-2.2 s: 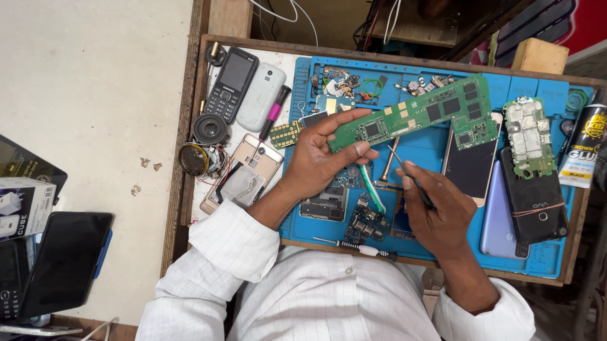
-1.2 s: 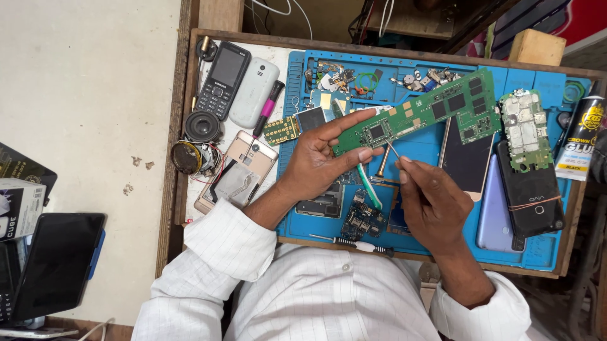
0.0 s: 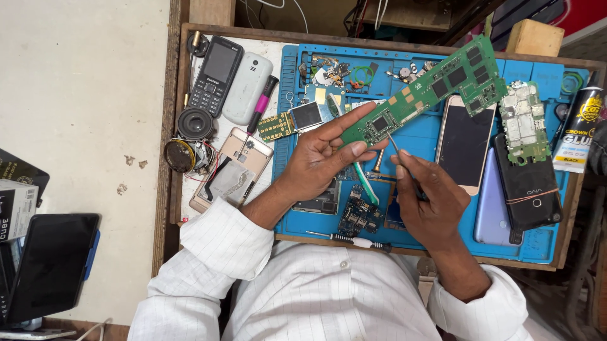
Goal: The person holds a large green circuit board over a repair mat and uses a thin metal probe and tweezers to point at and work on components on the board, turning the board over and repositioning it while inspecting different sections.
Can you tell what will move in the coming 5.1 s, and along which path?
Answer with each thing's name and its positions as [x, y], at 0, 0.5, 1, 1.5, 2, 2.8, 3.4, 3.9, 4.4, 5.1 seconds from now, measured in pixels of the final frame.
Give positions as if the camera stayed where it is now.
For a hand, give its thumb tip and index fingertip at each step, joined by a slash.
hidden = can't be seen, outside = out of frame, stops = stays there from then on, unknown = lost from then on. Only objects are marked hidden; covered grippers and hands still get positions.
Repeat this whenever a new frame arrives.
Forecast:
large green L-shaped circuit board: [426, 91] [426, 95] [428, 93] [438, 123] [423, 93] [428, 96] [435, 110] [434, 111] [436, 118] [437, 110]
thin metal tweezers: [406, 165] [407, 164] [410, 166] [404, 167] [413, 166] [440, 190] [436, 189] [438, 190] [438, 192] [441, 187]
left hand: [360, 148]/[370, 106] [360, 148]/[372, 107] [363, 149]/[373, 109] [361, 149]/[378, 120] [352, 133]/[365, 101] [370, 168]/[380, 117] [368, 168]/[380, 124] [365, 166]/[378, 126] [366, 162]/[379, 126] [370, 170]/[379, 125]
right hand: [399, 170]/[401, 154] [401, 169]/[402, 153] [403, 168]/[405, 154] [404, 174]/[402, 162] [417, 179]/[407, 163] [428, 185]/[425, 170] [421, 181]/[419, 169] [422, 182]/[420, 170] [421, 183]/[418, 172] [424, 179]/[422, 168]

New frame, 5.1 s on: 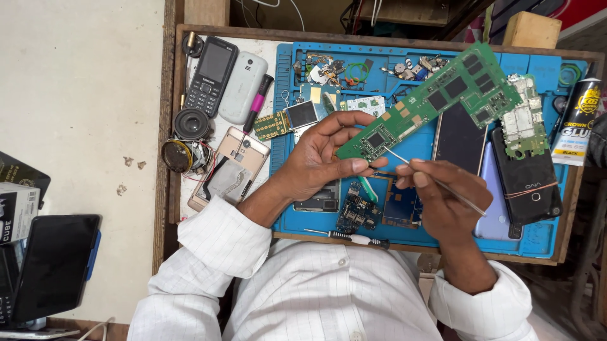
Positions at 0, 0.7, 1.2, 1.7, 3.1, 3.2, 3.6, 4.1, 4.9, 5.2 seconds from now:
large green L-shaped circuit board: [428, 103] [425, 102] [423, 98] [426, 100] [434, 125] [432, 121] [432, 125] [431, 120] [428, 116] [434, 126]
thin metal tweezers: [434, 181] [417, 187] [416, 189] [412, 188] [421, 185] [419, 185] [423, 184] [422, 184] [414, 186] [427, 181]
left hand: [362, 165]/[371, 120] [363, 158]/[373, 115] [358, 150]/[369, 110] [357, 151]/[370, 110] [356, 145]/[371, 121] stops
right hand: [417, 173]/[415, 162] [403, 171]/[404, 167] [396, 182]/[401, 170] [398, 176]/[402, 163] [406, 176]/[406, 165] [405, 175]/[406, 165] [406, 177]/[406, 165] [406, 176]/[407, 164] [400, 173]/[400, 164] [410, 174]/[407, 162]

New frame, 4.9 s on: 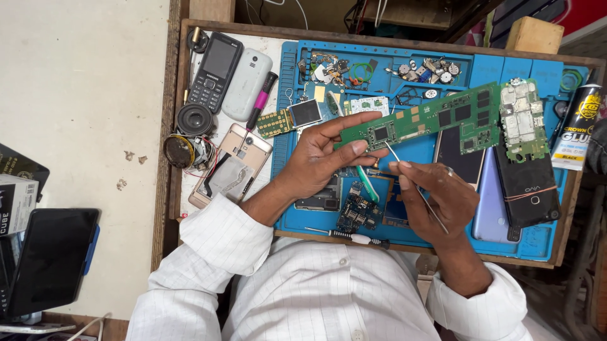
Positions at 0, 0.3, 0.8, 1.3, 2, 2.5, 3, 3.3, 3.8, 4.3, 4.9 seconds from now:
large green L-shaped circuit board: [432, 118] [437, 128] [421, 113] [416, 125] [426, 129] [424, 134] [421, 136] [420, 136] [423, 133] [421, 131] [439, 119]
thin metal tweezers: [416, 187] [429, 182] [492, 198] [484, 179] [499, 184] [497, 184] [492, 186] [490, 187] [490, 186] [488, 180] [503, 181]
left hand: [360, 145]/[375, 114] [360, 143]/[376, 118] [352, 127]/[361, 102] [346, 123]/[354, 97] [368, 156]/[357, 101] [364, 161]/[350, 116] [361, 161]/[346, 116] [360, 160]/[346, 115] [363, 158]/[350, 110] [362, 155]/[351, 113] [352, 144]/[345, 115]
right hand: [402, 174]/[403, 165] [412, 175]/[409, 163] [480, 185]/[487, 167] [468, 143]/[454, 139] [480, 147]/[461, 145] [479, 150]/[461, 148] [475, 156]/[456, 154] [473, 158]/[454, 155] [476, 154]/[458, 154] [473, 150]/[457, 152] [492, 137]/[473, 139]

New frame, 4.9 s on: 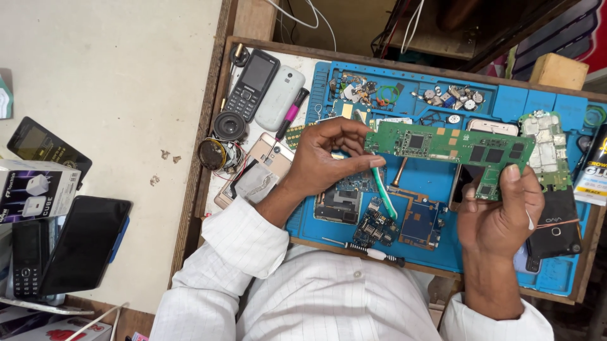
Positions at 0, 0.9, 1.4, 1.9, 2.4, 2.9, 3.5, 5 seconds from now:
large green L-shaped circuit board: [464, 147] [465, 146] [469, 144] [468, 145] [463, 142] [461, 146] [432, 146] [443, 143]
thin metal tweezers: [525, 212] [523, 212] [526, 210] [527, 210] [523, 208] [517, 208] [511, 220] [516, 211]
left hand: [377, 164]/[372, 136] [353, 127]/[366, 131] [362, 152]/[371, 131] [364, 155]/[369, 137] [361, 150]/[366, 134] [358, 139]/[362, 125] [343, 120]/[341, 125] [356, 140]/[346, 146]
right hand: [515, 169]/[496, 168] [513, 173]/[497, 173] [518, 168]/[500, 168] [517, 168]/[499, 169] [508, 169]/[492, 167] [505, 177]/[492, 175] [498, 183]/[468, 181] [506, 178]/[490, 174]

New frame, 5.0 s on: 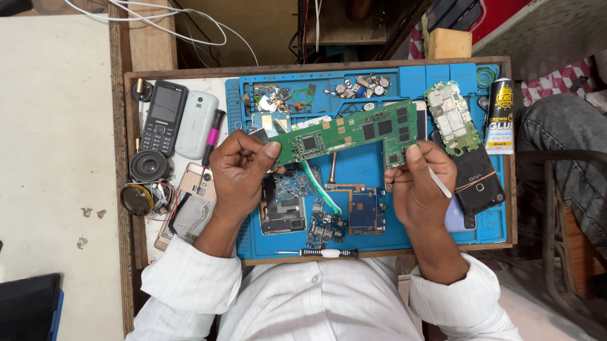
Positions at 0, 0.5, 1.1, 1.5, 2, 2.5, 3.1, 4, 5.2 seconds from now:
large green L-shaped circuit board: [355, 130] [355, 134] [351, 130] [343, 127] [337, 126] [335, 129] [336, 127] [340, 123] [340, 124]
thin metal tweezers: [433, 176] [428, 177] [428, 176] [420, 177] [414, 180] [411, 184] [409, 184] [413, 180] [413, 180]
left hand: [273, 147]/[266, 155] [274, 147]/[265, 154] [270, 142]/[262, 150] [263, 134]/[257, 147] [255, 130]/[252, 142] [254, 130]/[249, 131] [258, 134]/[248, 121] [270, 140]/[250, 120] [270, 140]/[251, 121]
right hand: [418, 149]/[405, 148] [408, 154]/[403, 151] [405, 154]/[398, 149] [391, 163]/[391, 145] [385, 167]/[384, 150] [384, 169]/[377, 160] [381, 169]/[374, 164] [388, 162]/[379, 160] [387, 162]/[379, 161]

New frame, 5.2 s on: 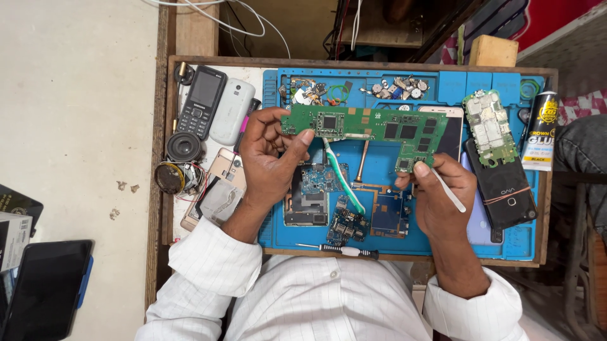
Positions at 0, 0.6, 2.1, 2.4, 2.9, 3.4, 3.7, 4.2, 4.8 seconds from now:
large green L-shaped circuit board: [377, 125] [378, 126] [407, 128] [408, 126] [410, 126] [407, 126] [398, 130] [381, 95] [397, 115]
thin metal tweezers: [446, 189] [443, 188] [478, 190] [481, 191] [482, 193] [484, 193] [480, 192] [405, 190] [391, 187]
left hand: [306, 134]/[289, 114] [304, 132]/[291, 107] [335, 164]/[317, 149] [338, 166]/[321, 147] [327, 156]/[319, 148] [325, 152]/[320, 150] [326, 146]/[338, 136] [325, 143]/[332, 127] [332, 156]/[342, 140]
right hand: [420, 167]/[412, 166] [419, 167]/[411, 164] [461, 149]/[447, 149] [466, 147]/[451, 149] [466, 148]/[450, 147] [464, 147]/[448, 148] [465, 148]/[445, 147] [410, 188]/[419, 169] [388, 185]/[388, 176]

